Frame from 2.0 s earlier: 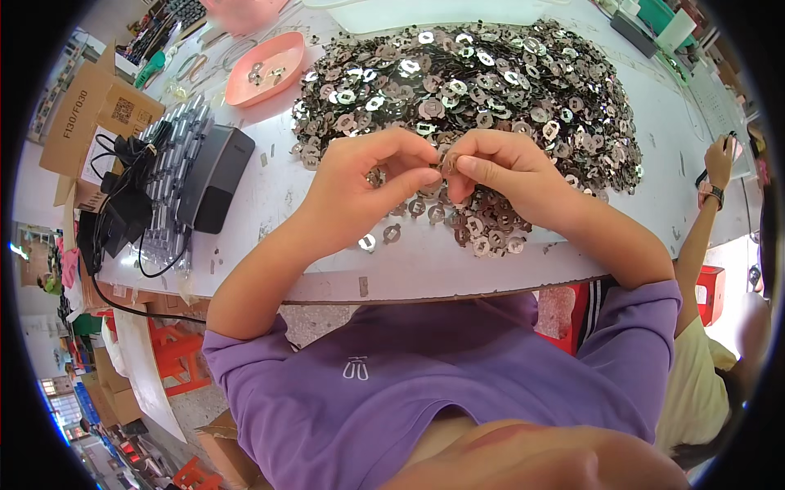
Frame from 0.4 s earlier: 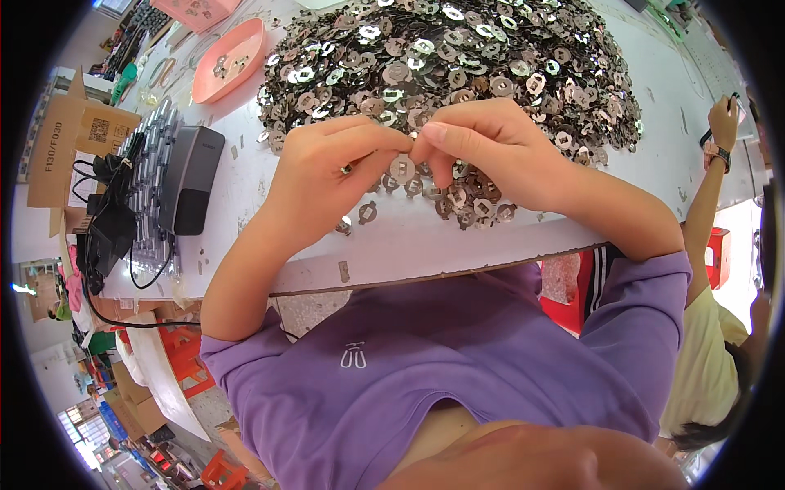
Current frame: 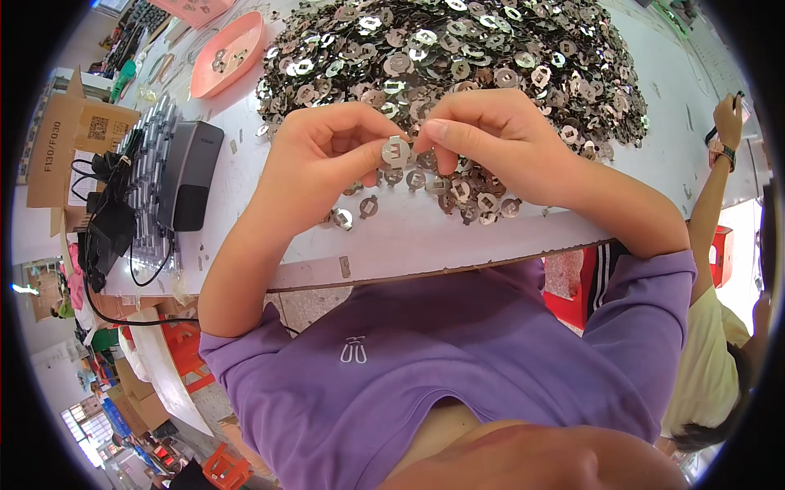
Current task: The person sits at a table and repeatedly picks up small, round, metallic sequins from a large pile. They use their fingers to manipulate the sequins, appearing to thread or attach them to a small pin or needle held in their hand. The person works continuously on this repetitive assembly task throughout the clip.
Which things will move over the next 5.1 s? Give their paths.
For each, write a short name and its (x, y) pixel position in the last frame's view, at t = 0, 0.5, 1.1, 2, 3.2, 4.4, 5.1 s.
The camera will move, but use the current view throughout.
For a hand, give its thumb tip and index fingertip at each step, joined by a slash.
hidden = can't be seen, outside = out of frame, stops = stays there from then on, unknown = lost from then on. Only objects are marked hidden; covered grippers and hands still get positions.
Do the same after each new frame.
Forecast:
round slotted metal disc: (395, 152) (410, 171) hidden hidden hidden hidden hidden
round slotted metal disc: hidden hidden (411, 122) (431, 155) (435, 162) (424, 153) hidden
left hand: (393, 147)/(399, 143) (412, 173)/(417, 172) (391, 135)/(399, 125) (412, 164)/(418, 147) (412, 174)/(419, 164) (405, 161)/(408, 152) (374, 147)/(376, 124)
right hand: (427, 136)/(429, 157) (438, 174)/(425, 164) outside (447, 167)/(447, 157) (442, 170)/(440, 158) (444, 166)/(444, 151) outside

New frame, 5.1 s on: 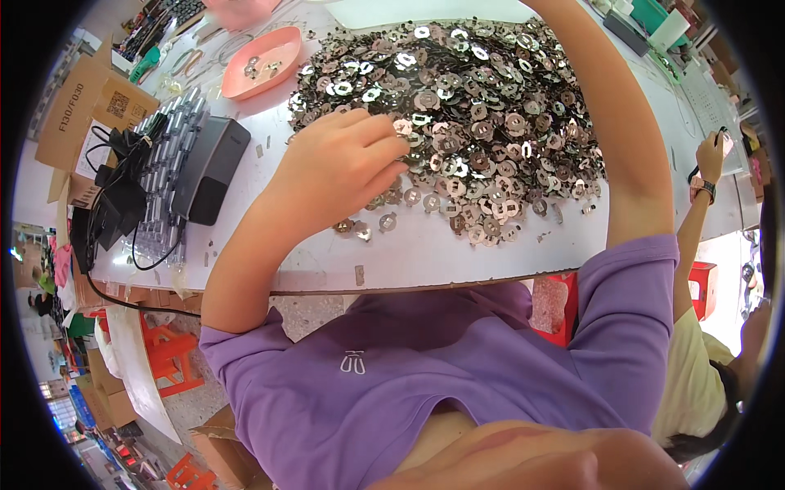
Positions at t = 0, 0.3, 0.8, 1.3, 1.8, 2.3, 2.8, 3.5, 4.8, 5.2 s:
round slotted metal disc: hidden hidden hidden hidden (423, 163) (439, 175) (448, 174) hidden hidden hidden
interlocked slotted metal discs: hidden hidden hidden hidden hidden hidden hidden hidden (439, 165) (450, 183)
left hand: (396, 170)/(401, 150) (388, 180)/(391, 167) (383, 159)/(388, 151) (388, 160)/(395, 149) (411, 168)/(407, 162) (424, 183)/(417, 175) (432, 173)/(436, 169) (433, 200)/(432, 189) (420, 177)/(425, 166) (433, 189)/(437, 178)
right hand: outside (490, 3)/(490, 1) (486, 166)/(486, 154) (483, 196)/(479, 177) (476, 187)/(466, 175) (467, 185)/(463, 169) (462, 182)/(464, 175) outside (458, 176)/(456, 161) (459, 192)/(460, 181)

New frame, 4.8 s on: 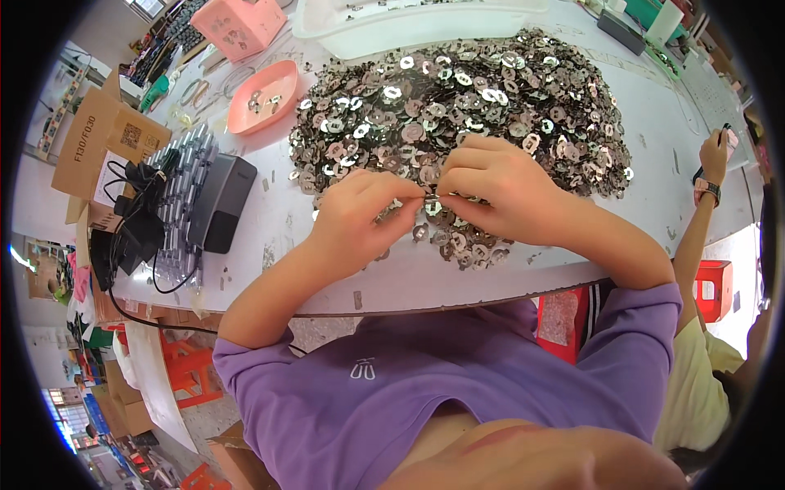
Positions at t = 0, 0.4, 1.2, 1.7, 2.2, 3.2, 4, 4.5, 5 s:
interlocked slotted metal discs: (430, 195) (440, 213) (437, 205) (435, 211) (433, 215) (436, 211) (441, 211) (434, 213) (434, 213)
left hand: (413, 207)/(416, 198) (425, 219)/(427, 209) (419, 209)/(419, 203) (418, 217)/(418, 210) (414, 219)/(416, 212) (423, 216)/(415, 214) (426, 221)/(434, 198) (428, 224)/(425, 204) (429, 223)/(424, 203)
right hand: (451, 204)/(447, 191) (450, 222)/(450, 212) (444, 218)/(450, 206) (445, 221)/(450, 212) (444, 227)/(448, 218) (444, 223)/(451, 205) (449, 226)/(452, 204) (445, 227)/(446, 215) (451, 225)/(448, 221)

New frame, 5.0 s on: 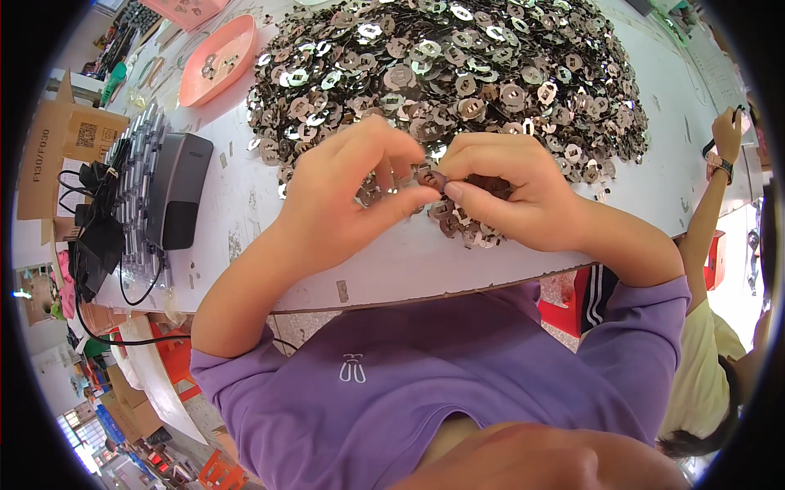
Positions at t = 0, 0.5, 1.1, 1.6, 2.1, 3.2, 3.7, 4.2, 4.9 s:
interlocked slotted metal discs: (432, 179) (432, 189) (430, 194) (442, 197) stops
left hand: (426, 192)/(419, 167) (411, 210)/(420, 168) (415, 221)/(412, 172) (420, 195)/(429, 159) (407, 200)/(424, 177) (404, 191)/(431, 178) (405, 193)/(431, 179) (402, 190)/(433, 182) (412, 193)/(430, 187)
right hand: (454, 194)/(450, 188) (456, 193)/(452, 199) (458, 214)/(460, 205) (459, 211)/(465, 200) (456, 213)/(477, 207) (455, 214)/(461, 207) unknown

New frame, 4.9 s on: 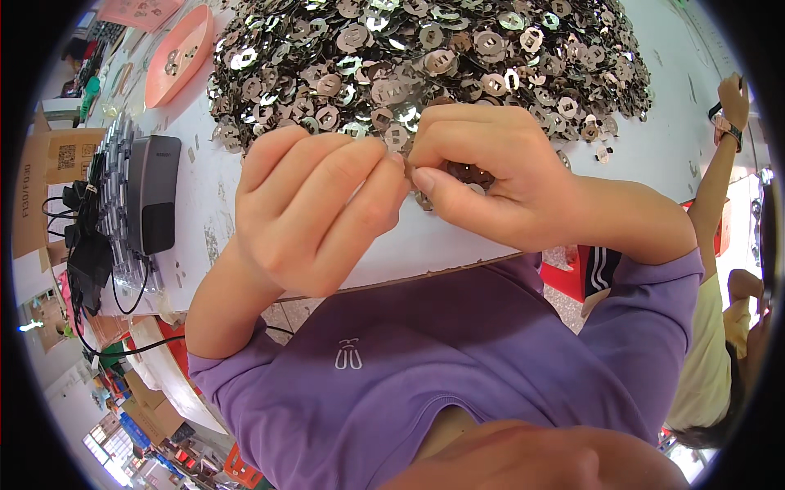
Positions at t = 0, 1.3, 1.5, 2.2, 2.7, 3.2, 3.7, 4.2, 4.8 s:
interlocked slotted metal discs: (408, 169) (400, 172) (397, 171) (397, 173) (390, 171) (386, 169) (400, 167) (402, 165) (400, 159)
left hand: (376, 165)/(392, 157) (383, 174)/(398, 158) (389, 184)/(394, 159) (382, 196)/(393, 165) (379, 192)/(392, 164) (370, 189)/(389, 150) (382, 182)/(399, 132) (362, 177)/(360, 170) (362, 173)/(360, 169)
right hand: (422, 186)/(434, 179) (422, 176)/(426, 162) (419, 184)/(426, 167) (421, 192)/(427, 174) (416, 195)/(424, 180) (417, 181)/(424, 166) (420, 180)/(426, 167) (429, 171)/(434, 162) (425, 164)/(420, 137)

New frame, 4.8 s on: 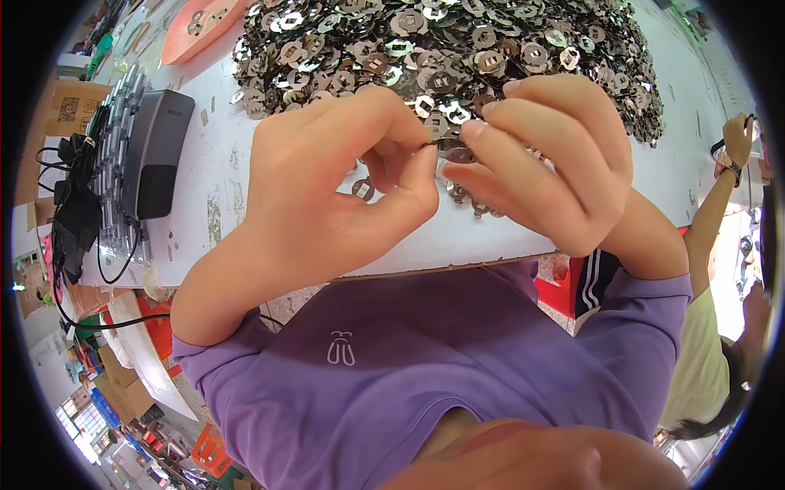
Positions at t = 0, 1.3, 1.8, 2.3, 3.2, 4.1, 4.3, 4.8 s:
interlocked slotted metal discs: (450, 146) (462, 161) (469, 184) (471, 176) (476, 161) (472, 207) (480, 225) (501, 243)
left hand: (407, 154)/(409, 149) (423, 175)/(437, 160) (438, 191)/(447, 185) (421, 150)/(454, 156) (421, 145)/(447, 140) (441, 205)/(432, 221) (448, 232)/(432, 240) (455, 247)/(457, 222)
right hand: (467, 156)/(481, 126) (473, 169)/(487, 145) (469, 194)/(495, 170) (476, 189)/(492, 176) (486, 188)/(484, 182) (477, 207)/(485, 202) (483, 230)/(488, 222) (500, 259)/(507, 249)

